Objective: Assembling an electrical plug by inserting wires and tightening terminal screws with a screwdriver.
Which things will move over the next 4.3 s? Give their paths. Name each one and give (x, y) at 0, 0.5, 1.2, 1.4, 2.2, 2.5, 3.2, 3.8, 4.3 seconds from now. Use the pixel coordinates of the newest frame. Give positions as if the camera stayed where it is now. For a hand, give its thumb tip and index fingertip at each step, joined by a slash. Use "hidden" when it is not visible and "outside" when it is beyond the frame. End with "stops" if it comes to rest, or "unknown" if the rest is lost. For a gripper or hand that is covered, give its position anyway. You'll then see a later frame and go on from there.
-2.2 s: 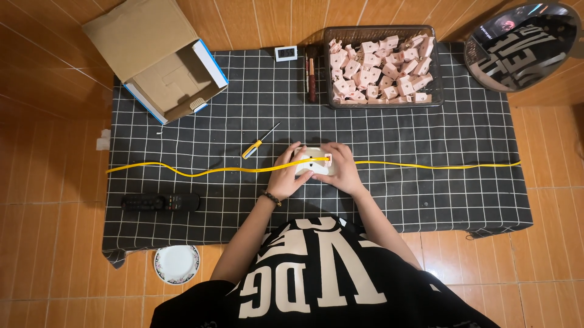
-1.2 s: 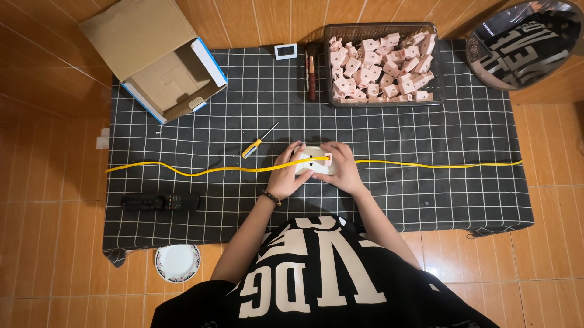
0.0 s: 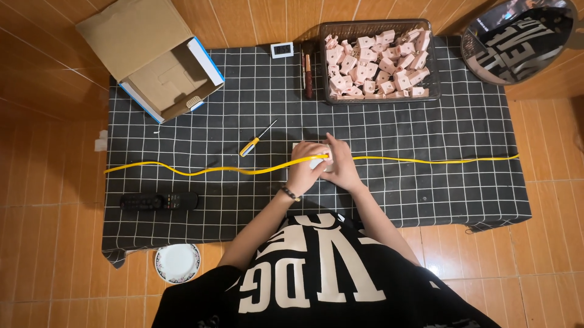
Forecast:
white socket box with yellow cord: (316, 159) (369, 134) stops
yellow-handled screwdriver: (256, 140) (256, 140) (256, 140) (255, 138) (283, 150) (285, 152) (285, 153) (285, 143) (287, 140)
yellow plug cable: (219, 169) (206, 172) (210, 164) (208, 168) stops
pink plug cover half: (328, 157) (307, 138) (316, 129) (310, 135) (308, 137) stops
pink plug base half: hidden (307, 140) (316, 131) (310, 136) (308, 138) stops
left hand: (331, 161)/(330, 151) (300, 147)/(298, 135) (267, 146)/(268, 141) (250, 149)/(250, 135) (283, 157)/(286, 150) (285, 158)/(288, 152) (287, 160)/(290, 154) (296, 146)/(292, 144) (290, 147)/(290, 148)
right hand: (314, 172)/(326, 134) (359, 139)/(396, 123) (313, 133)/(309, 131) (305, 141)/(304, 133) (302, 144)/(302, 136) stops

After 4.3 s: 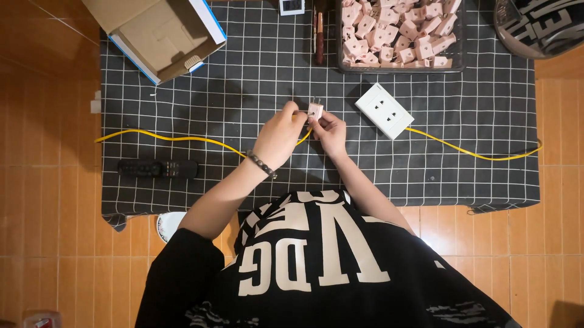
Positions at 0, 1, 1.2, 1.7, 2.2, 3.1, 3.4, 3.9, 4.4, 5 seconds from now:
yellow-handled screwdriver: (297, 113) (297, 108) (299, 112) (301, 116) (300, 114) (294, 118) (272, 110) (262, 112) stops
pink plug cover half: (315, 111) (316, 111) (314, 111) (314, 110) (313, 110) (316, 111) (318, 111) (318, 113) (288, 107) (254, 101)
left hand: (299, 121)/(299, 121) (302, 118)/(304, 111) (299, 109)/(290, 115) (299, 120)/(301, 115) (291, 122)/(298, 113) (293, 115)/(283, 122) (269, 112)/(269, 107) (279, 116)/(280, 107) (316, 128)/(324, 112) (262, 107)/(253, 91)
right hand: (309, 119)/(313, 106) (309, 118)/(314, 104) (308, 121)/(313, 104) (309, 119)/(315, 102) (307, 120)/(311, 103) (308, 120)/(314, 101) (311, 120)/(315, 100) (319, 118)/(312, 105) (322, 117)/(312, 111) (318, 119)/(312, 105)

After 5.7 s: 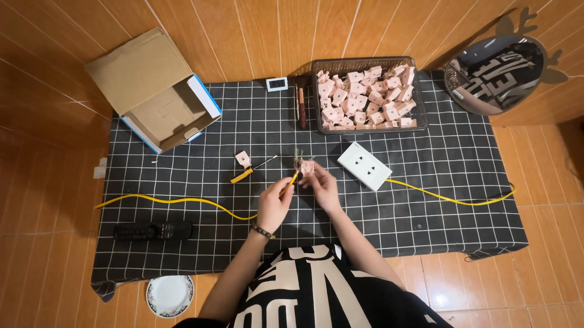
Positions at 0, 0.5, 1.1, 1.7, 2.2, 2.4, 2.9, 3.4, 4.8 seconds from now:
yellow-handled screwdriver: (251, 170) (251, 170) (249, 168) (271, 179) (275, 178) (278, 174) (278, 174) (272, 181) (285, 190)
pink plug base half: (308, 168) (330, 163) stops
metal plug prong: (297, 158) (294, 151) (291, 160) (293, 166) (293, 168) (292, 168) (295, 167) (292, 165) (277, 174)
left hand: (292, 187)/(292, 180) (292, 182)/(292, 174) (241, 176)/(245, 165) (272, 183)/(275, 174) (272, 181)/(279, 173) (279, 172)/(278, 170) (280, 175)/(282, 169) (274, 187)/(276, 178) (293, 189)/(291, 185)
right hand: (309, 174)/(308, 159) (327, 166)/(328, 156) (308, 161)/(302, 156) (309, 163)/(304, 161) (306, 164)/(303, 162) (304, 164)/(302, 163) (307, 162)/(303, 161) (307, 162)/(304, 158) (295, 170)/(296, 169)

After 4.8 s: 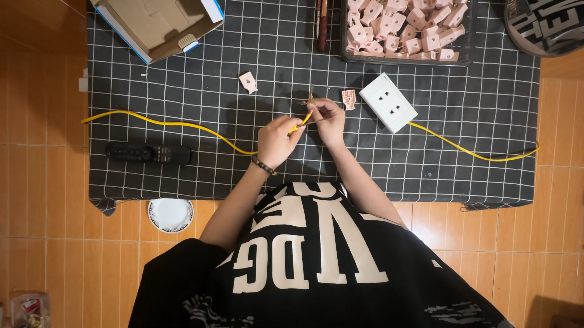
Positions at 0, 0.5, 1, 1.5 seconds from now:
yellow-handled screwdriver: (296, 128) (296, 130) (281, 120) (283, 121)
metal plug prong: (311, 97) (315, 97) (324, 96) (320, 101)
left hand: (303, 128)/(301, 123) (301, 131)/(299, 127) (277, 125)/(282, 116) (280, 124)/(285, 116)
right hand: (307, 105)/(308, 104) (321, 99)/(313, 94) stops

